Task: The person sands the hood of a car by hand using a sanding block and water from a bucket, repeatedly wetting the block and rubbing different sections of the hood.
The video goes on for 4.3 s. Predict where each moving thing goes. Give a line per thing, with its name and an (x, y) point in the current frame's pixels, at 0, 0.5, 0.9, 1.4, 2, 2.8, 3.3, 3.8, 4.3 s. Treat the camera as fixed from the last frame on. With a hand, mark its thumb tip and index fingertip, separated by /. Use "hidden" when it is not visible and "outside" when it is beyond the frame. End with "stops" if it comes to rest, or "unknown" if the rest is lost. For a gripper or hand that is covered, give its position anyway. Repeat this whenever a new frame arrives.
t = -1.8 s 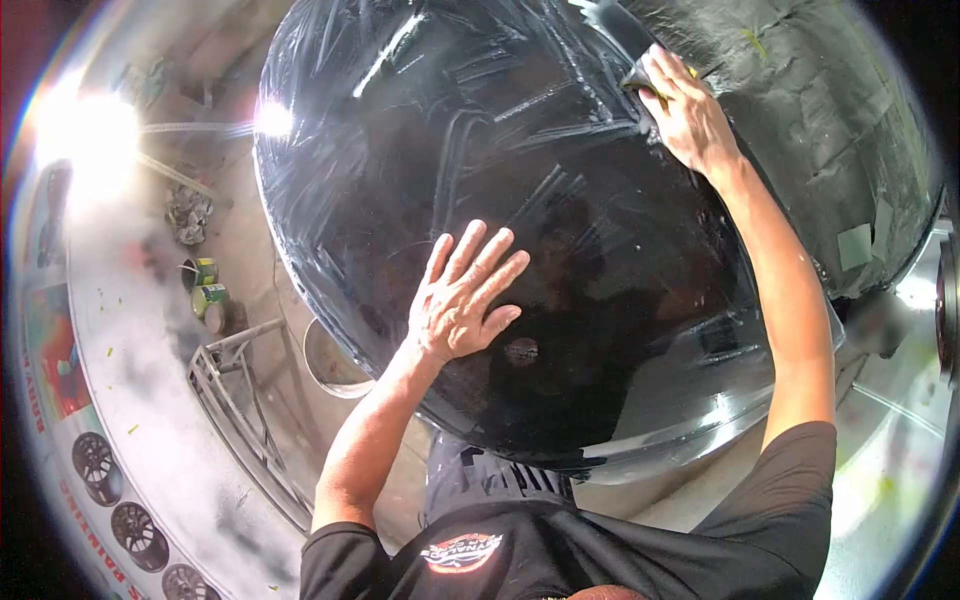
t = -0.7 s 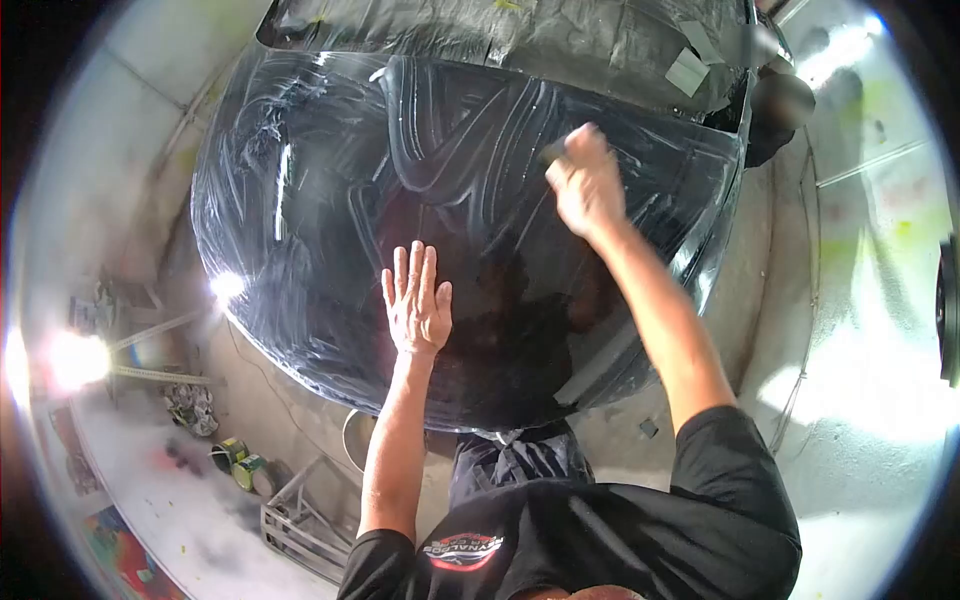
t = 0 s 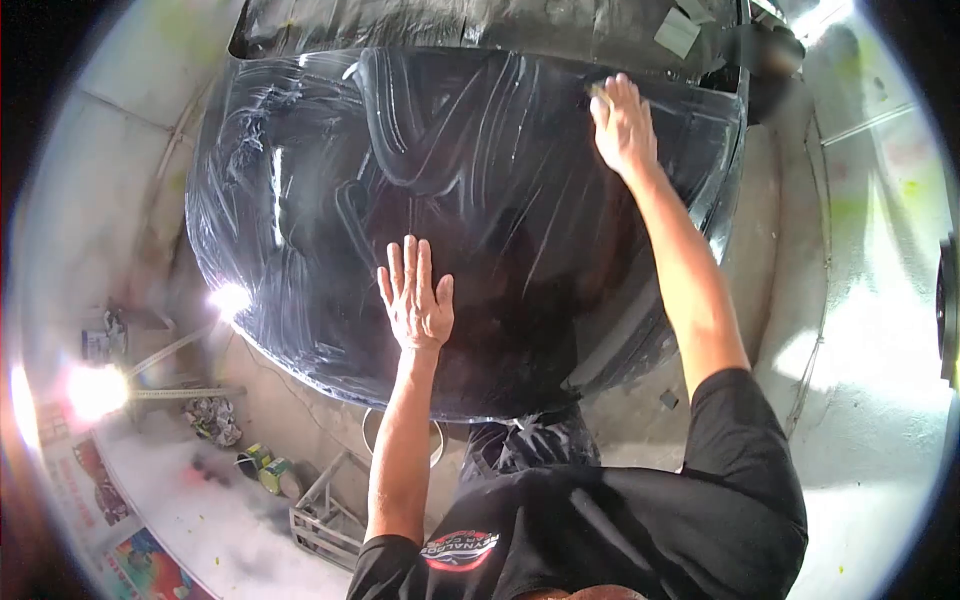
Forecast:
sanding block wrapped in gray sandpaper: (609, 96) (600, 181) (592, 230) (707, 114) (728, 118) (729, 96) (729, 107) (645, 299) (645, 302)
right hand: (596, 100)/(611, 83) (587, 201)/(602, 174) (577, 254)/(598, 219) (696, 118)/(707, 115) (721, 116)/(728, 118) (722, 94)/(727, 96) (723, 107)/(730, 107) (622, 309)/(659, 289) (625, 309)/(663, 290)

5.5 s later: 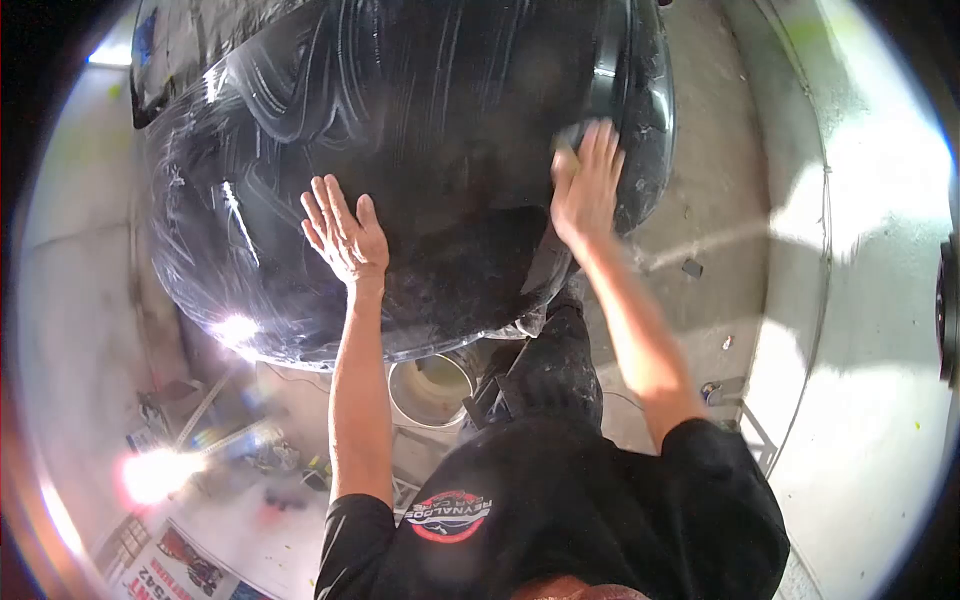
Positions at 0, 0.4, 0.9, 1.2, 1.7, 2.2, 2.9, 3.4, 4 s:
sanding block wrapped in gray sandpaper: (582, 142) (506, 273) (469, 237) (357, 318) (456, 288) (292, 298) (265, 80) (250, 108) (240, 68)
left hand: (364, 195)/(328, 177) (364, 197)/(327, 178) (431, 325)/(385, 311) (389, 361)/(359, 357) (511, 327)/(458, 292) (306, 311)/(275, 292) (278, 89)/(259, 65) (254, 127)/(247, 90) (241, 73)/(239, 49)
right hand: (559, 158)/(594, 128) (497, 298)/(504, 250) (476, 261)/(452, 222) (381, 335)/(344, 318) (451, 287)/(444, 306) (419, 172)/(423, 169) (519, 124)/(538, 80) stops

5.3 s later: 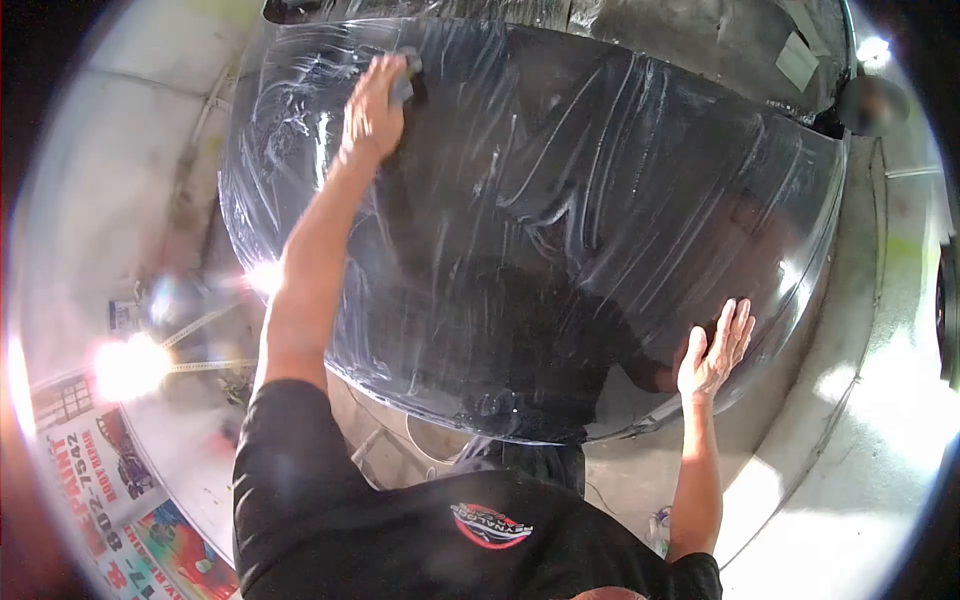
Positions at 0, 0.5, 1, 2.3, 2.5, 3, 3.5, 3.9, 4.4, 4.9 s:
sanding block wrapped in gray sandpaper: (399, 76) (378, 32) (498, 42) (481, 303) (555, 101) (423, 315) (515, 257) (593, 87) (549, 336) (587, 347)
left hand: (388, 92)/(401, 59) (377, 37)/(375, 16) (491, 49)/(504, 17) (472, 315)/(497, 278) (564, 126)/(567, 84) (447, 333)/(423, 287) (540, 287)/(523, 225) (616, 104)/(602, 55) (550, 369)/(561, 314) (589, 374)/(606, 321)

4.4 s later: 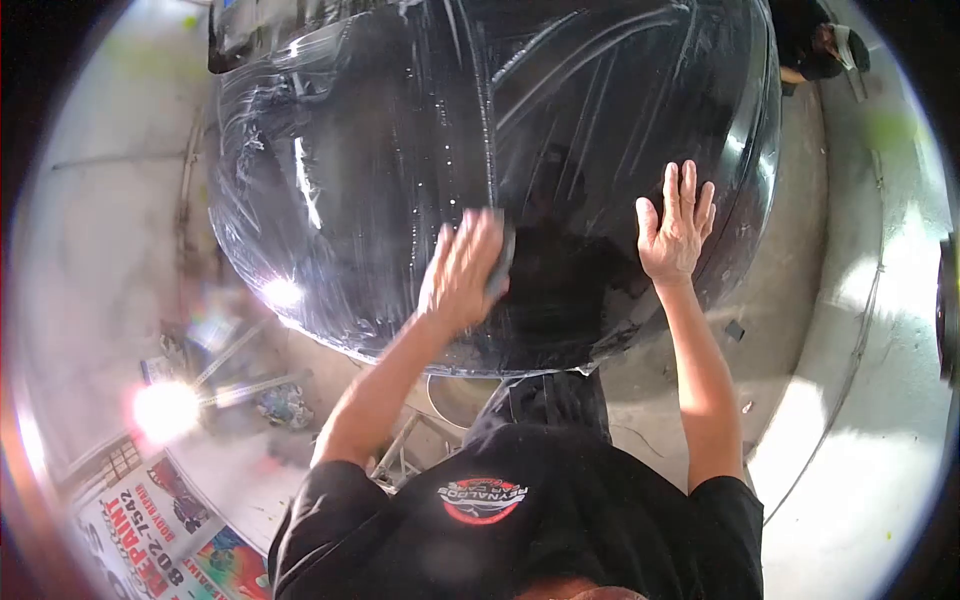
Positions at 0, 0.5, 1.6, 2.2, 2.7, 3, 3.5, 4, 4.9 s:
sanding block wrapped in gray sandpaper: (492, 249) (526, 248) (607, 30) (597, 189) (658, 150) (698, 11) (732, 75) (698, 112) (449, 255)
left hand: (504, 282)/(496, 225) (540, 277)/(534, 216) (623, 60)/(612, 13) (608, 224)/(606, 163) (668, 196)/(663, 137) (709, 41)/outside (736, 108)/(741, 63) (700, 138)/(706, 96) (498, 258)/(448, 244)
right hand: (641, 200)/(672, 165) (640, 197)/(670, 162) (641, 202)/(671, 167) (650, 203)/(673, 171) (730, 203)/(746, 170) (732, 190)/(748, 160) (737, 191)/(748, 162) (738, 188)/(748, 162) (729, 189)/(750, 157)

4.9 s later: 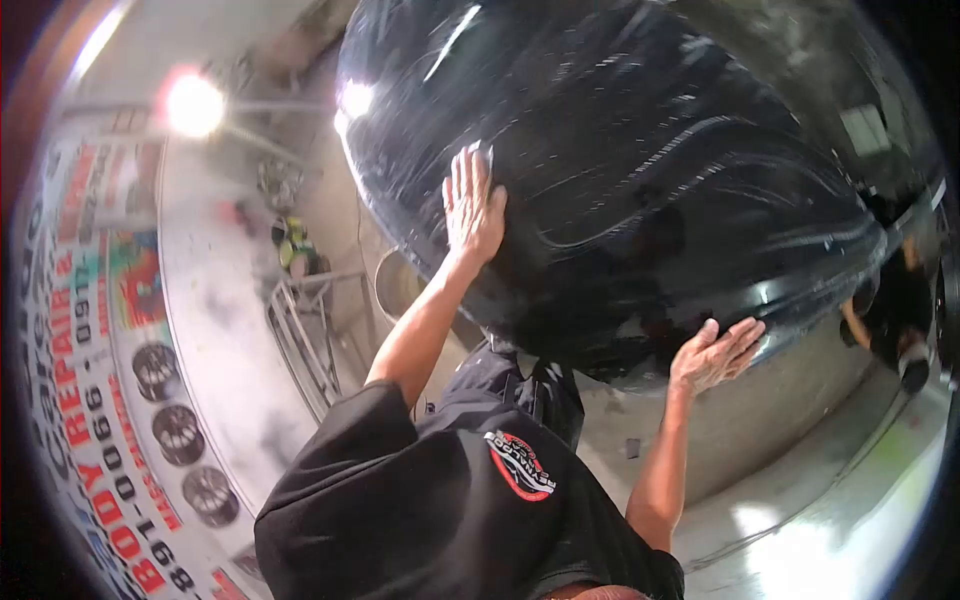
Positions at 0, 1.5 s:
sanding block wrapped in gray sandpaper: (475, 163) (360, 168)
left hand: (505, 197)/(482, 156) (370, 168)/(362, 164)

